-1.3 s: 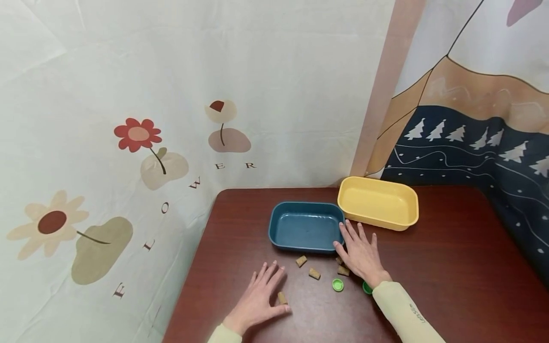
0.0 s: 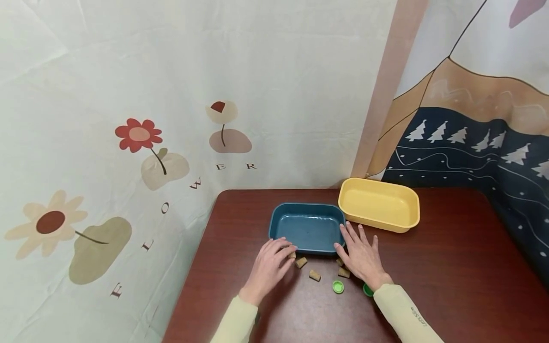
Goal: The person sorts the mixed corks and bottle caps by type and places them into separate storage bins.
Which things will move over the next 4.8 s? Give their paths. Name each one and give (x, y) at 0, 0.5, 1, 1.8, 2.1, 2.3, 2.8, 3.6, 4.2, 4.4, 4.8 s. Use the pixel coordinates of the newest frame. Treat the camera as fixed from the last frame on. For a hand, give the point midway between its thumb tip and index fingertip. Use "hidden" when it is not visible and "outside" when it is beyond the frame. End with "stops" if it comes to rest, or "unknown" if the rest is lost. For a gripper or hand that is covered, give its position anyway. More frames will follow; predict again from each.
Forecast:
brown cork: (292, 255) (300, 231) (305, 225) stops
left hand: (288, 256) (297, 232) (300, 225) (304, 225) (306, 234) (307, 240) (310, 260) (318, 288) (317, 287) (313, 287) (310, 288)

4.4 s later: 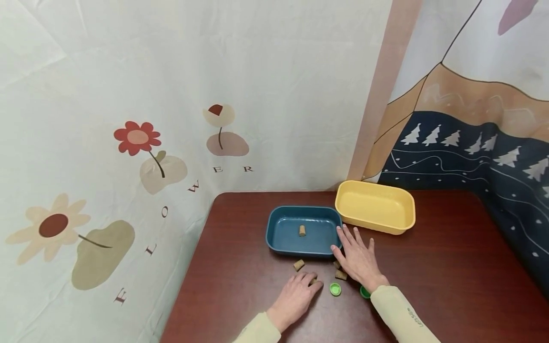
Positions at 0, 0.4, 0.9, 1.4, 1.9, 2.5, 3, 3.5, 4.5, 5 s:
brown cork: (313, 281) (311, 283) (312, 279) (309, 254) hidden hidden (318, 233) stops
left hand: (311, 289) (308, 290) (304, 276) (301, 253) (309, 236) (310, 229) (311, 229) (282, 225) (270, 230) (267, 230)

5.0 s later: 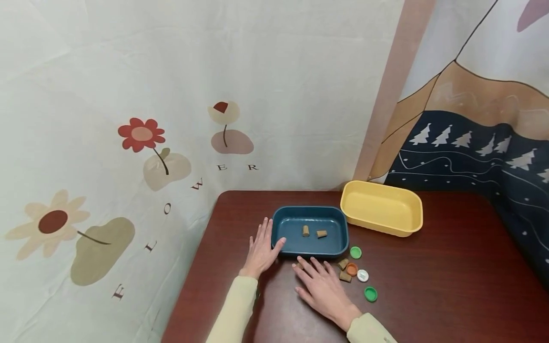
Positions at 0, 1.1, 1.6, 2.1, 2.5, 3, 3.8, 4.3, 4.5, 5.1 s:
brown cork: hidden hidden (308, 271) (321, 257) (330, 243) (326, 236) (319, 238) (317, 241) (314, 246) (314, 246)
right hand: (287, 279) (297, 282) (299, 273) (313, 257) (322, 244) (318, 237) (309, 235) (309, 234) (309, 228) (326, 229)

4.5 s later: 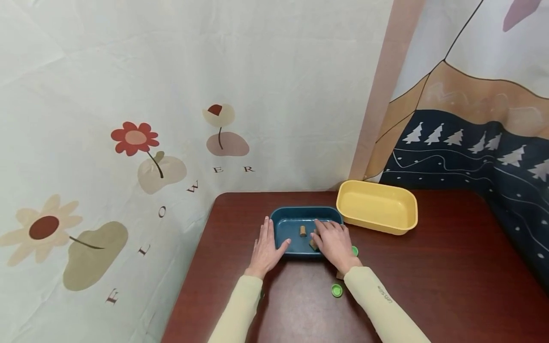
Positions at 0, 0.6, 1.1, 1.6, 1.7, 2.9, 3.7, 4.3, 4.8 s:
brown cork: (340, 275) (340, 275) (340, 275) (340, 275) (340, 275) (340, 276) (343, 278) (341, 269) (332, 249)
right hand: (306, 228) (322, 229) (329, 244) (333, 260) (333, 266) (331, 283) (337, 281) (332, 270) (325, 251)

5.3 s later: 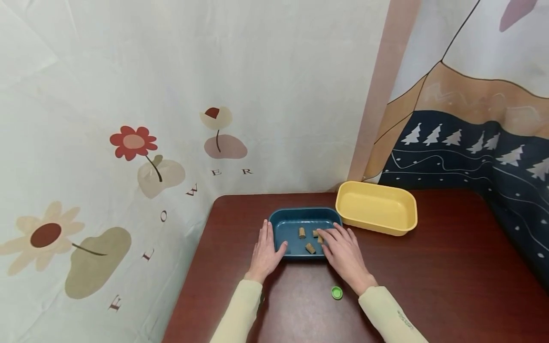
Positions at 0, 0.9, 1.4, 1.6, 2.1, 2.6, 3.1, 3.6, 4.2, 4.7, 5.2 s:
brown cork: (338, 262) (338, 262) (338, 262) (338, 262) (338, 262) (338, 262) (338, 262) (338, 262) (335, 264) (336, 262) (330, 253)
right hand: (313, 240) (305, 236) (306, 232) (310, 228) (326, 229) (333, 245) (332, 255) (326, 261) (328, 266) (330, 263) (324, 255)

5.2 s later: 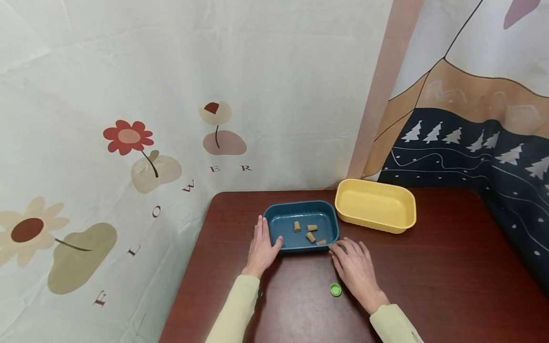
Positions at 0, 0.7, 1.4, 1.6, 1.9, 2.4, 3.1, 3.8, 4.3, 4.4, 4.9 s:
brown cork: (331, 252) (319, 237) (320, 235) (320, 236) (320, 237) stops
yellow plastic bin: (376, 206) (376, 206) (376, 206) (376, 206) (376, 206) (376, 206) (376, 206) (375, 207) (375, 211) (374, 213) (372, 221)
right hand: (323, 253) (310, 238) (309, 233) (309, 233) (309, 232) (321, 226) (395, 213) (400, 209) (403, 213) (403, 215) (401, 223)

